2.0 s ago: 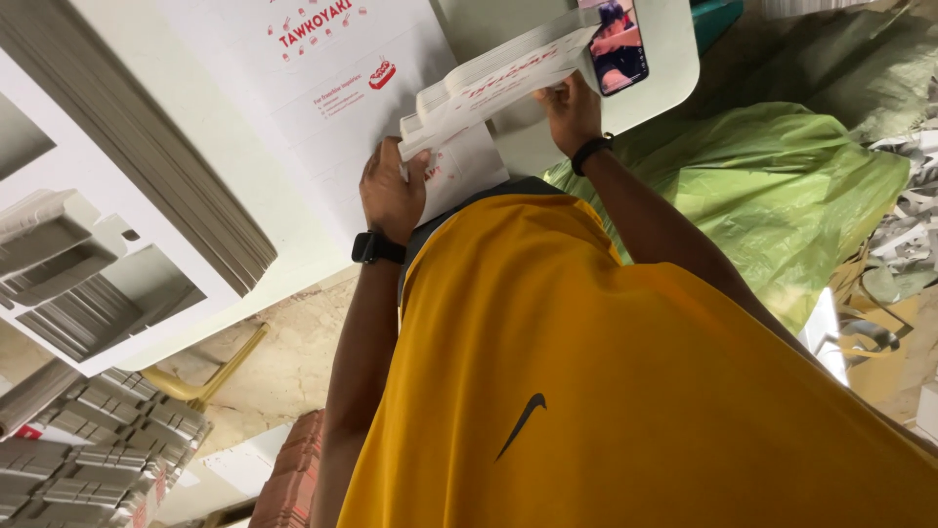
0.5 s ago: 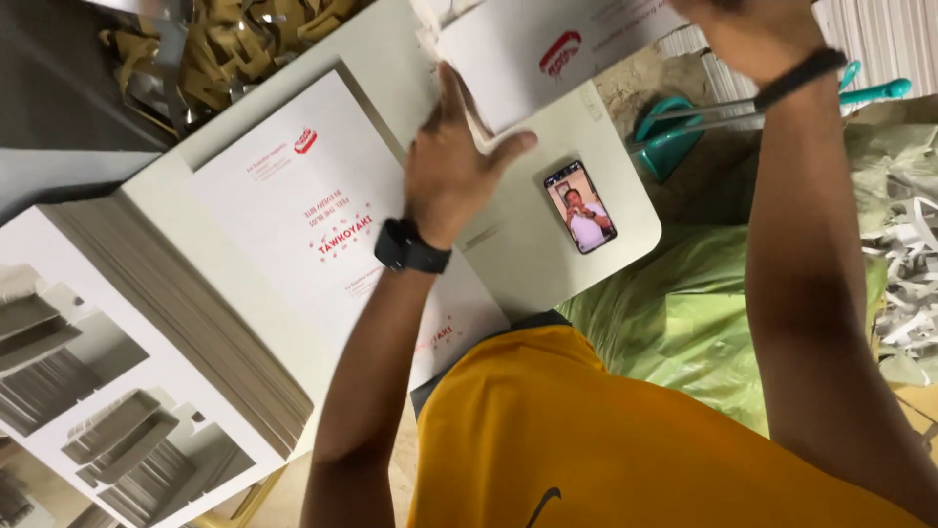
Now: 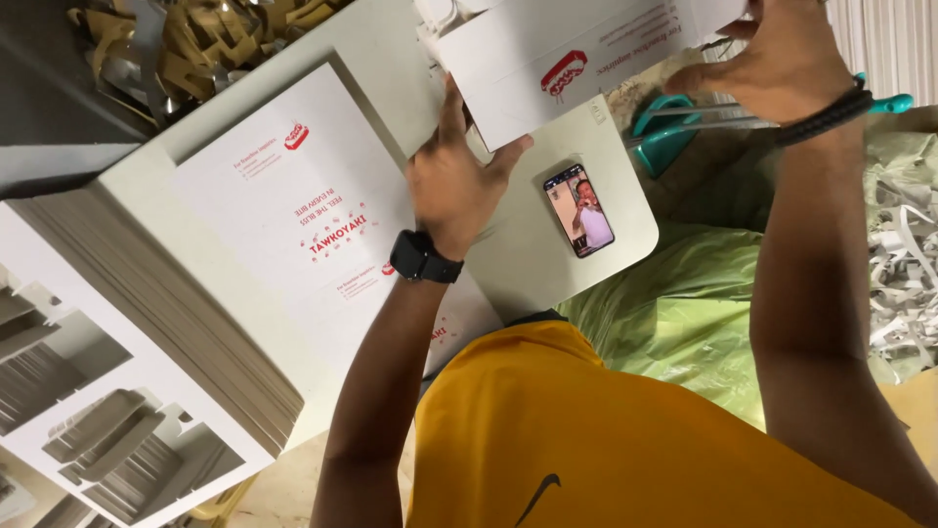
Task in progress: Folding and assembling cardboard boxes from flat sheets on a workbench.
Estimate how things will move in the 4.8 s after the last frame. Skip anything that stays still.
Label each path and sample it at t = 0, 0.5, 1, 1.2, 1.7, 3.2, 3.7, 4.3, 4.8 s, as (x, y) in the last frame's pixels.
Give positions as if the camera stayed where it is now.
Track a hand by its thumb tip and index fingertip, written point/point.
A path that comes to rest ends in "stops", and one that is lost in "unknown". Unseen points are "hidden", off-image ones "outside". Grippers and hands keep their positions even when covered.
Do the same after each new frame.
batch of large white Tawkoyaki printed cardboard sheets: (344, 242) (344, 242) (362, 241) (362, 240) (370, 244) (352, 235) (350, 245) (349, 239) (357, 237)
left hand: (531, 139)/(442, 79) (373, 280)/(319, 258) (377, 399)/(360, 391) (376, 402)/(361, 389) (366, 403)/(358, 390) (364, 401)/(353, 391) (361, 394)/(356, 382) (367, 396)/(353, 392) (387, 404)/(356, 393)
right hand: (663, 78)/outside (671, 131)/(718, 122) (481, 346)/(492, 301) (474, 342)/(496, 298) (470, 339)/(492, 299) (469, 341)/(493, 304) (472, 342)/(494, 309) (482, 316)/(491, 300) (484, 354)/(492, 304)

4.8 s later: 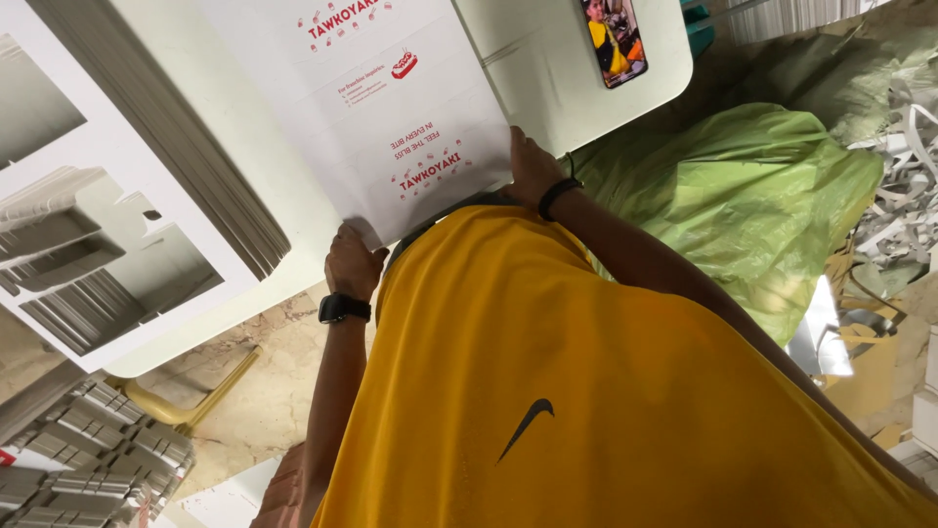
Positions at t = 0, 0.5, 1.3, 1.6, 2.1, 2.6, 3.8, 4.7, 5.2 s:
batch of large white Tawkoyaki printed cardboard sheets: (361, 59) (363, 59) (363, 60) (362, 66) (369, 65) (365, 69) outside (306, 9) (367, 66)
left hand: (388, 252)/(354, 237) (384, 257)/(354, 238) (354, 214)/(344, 223) (360, 192)/(367, 207) (355, 191)/(362, 203) (321, 175)/(330, 181) (269, 35)/(269, 47) (260, 92)/(262, 104) (305, 189)/(273, 175)
right hand: (501, 188)/(512, 130) (491, 188)/(510, 136) (481, 191)/(508, 127) (494, 154)/(514, 126) (503, 135)/(508, 129) (513, 94)/(535, 41) outside outside (564, 13)/(482, 19)

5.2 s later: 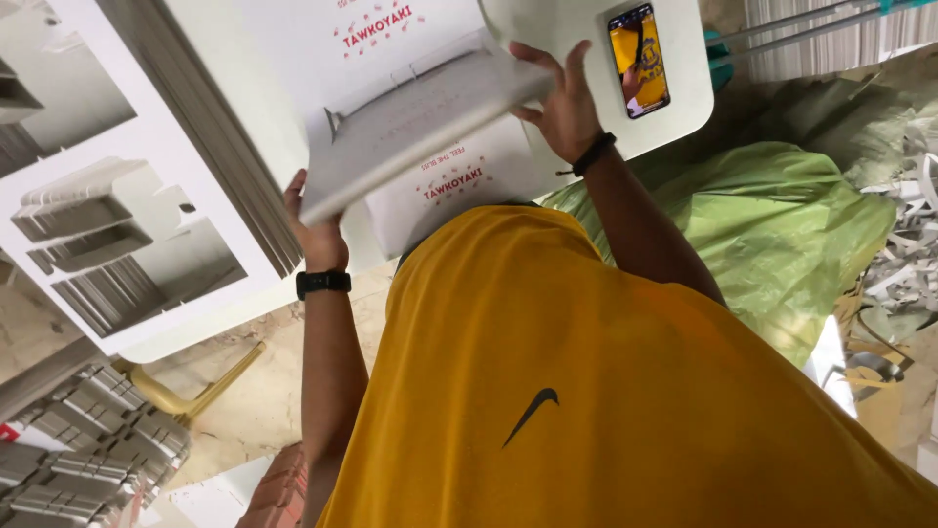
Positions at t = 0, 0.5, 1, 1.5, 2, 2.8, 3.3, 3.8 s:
batch of large white Tawkoyaki printed cardboard sheets: (403, 81) (397, 85) (408, 101) (411, 95) stops
left hand: (332, 191)/(303, 176) (354, 197)/(353, 192) (409, 253)/(358, 227) (408, 266)/(362, 231) (408, 270)/(361, 227) (397, 272)/(362, 231) stops
right hand: (594, 45)/(515, 45) (531, 118)/(519, 113) (513, 218)/(531, 146) (532, 211)/(514, 162) stops

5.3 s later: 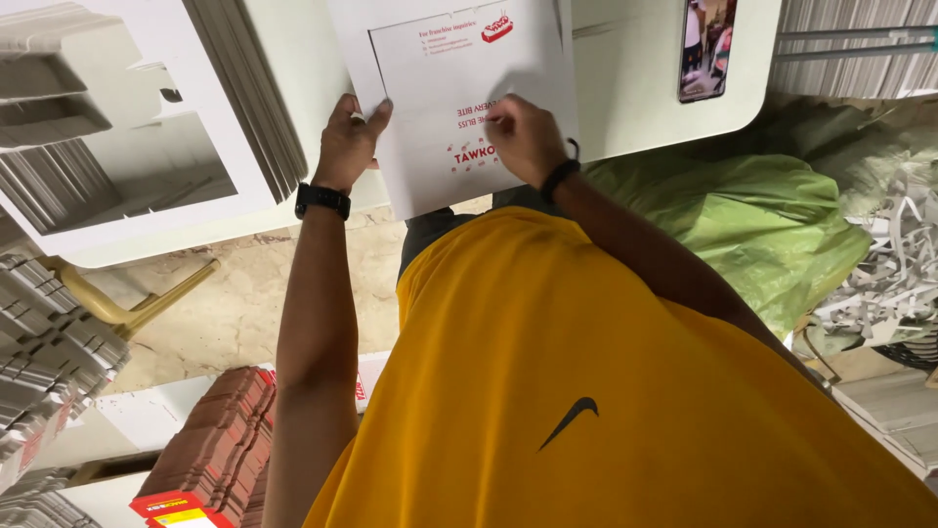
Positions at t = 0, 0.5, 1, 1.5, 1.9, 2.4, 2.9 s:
batch of large white Tawkoyaki printed cardboard sheets: (457, 51) (453, 40) (452, 33) (447, 40) (447, 48) (449, 43) (454, 56)
left hand: (389, 103)/(357, 126) (398, 92)/(377, 122) (398, 107)/(367, 123) (391, 87)/(378, 92) (400, 98)/(363, 116) (390, 108)/(361, 107) (394, 170)/(369, 151)
right hand: (491, 125)/(489, 121) (406, 111)/(422, 132) (399, 106)/(411, 119) (394, 113)/(408, 122) (409, 117)/(411, 120) (415, 114)/(412, 125) (395, 110)/(406, 118)

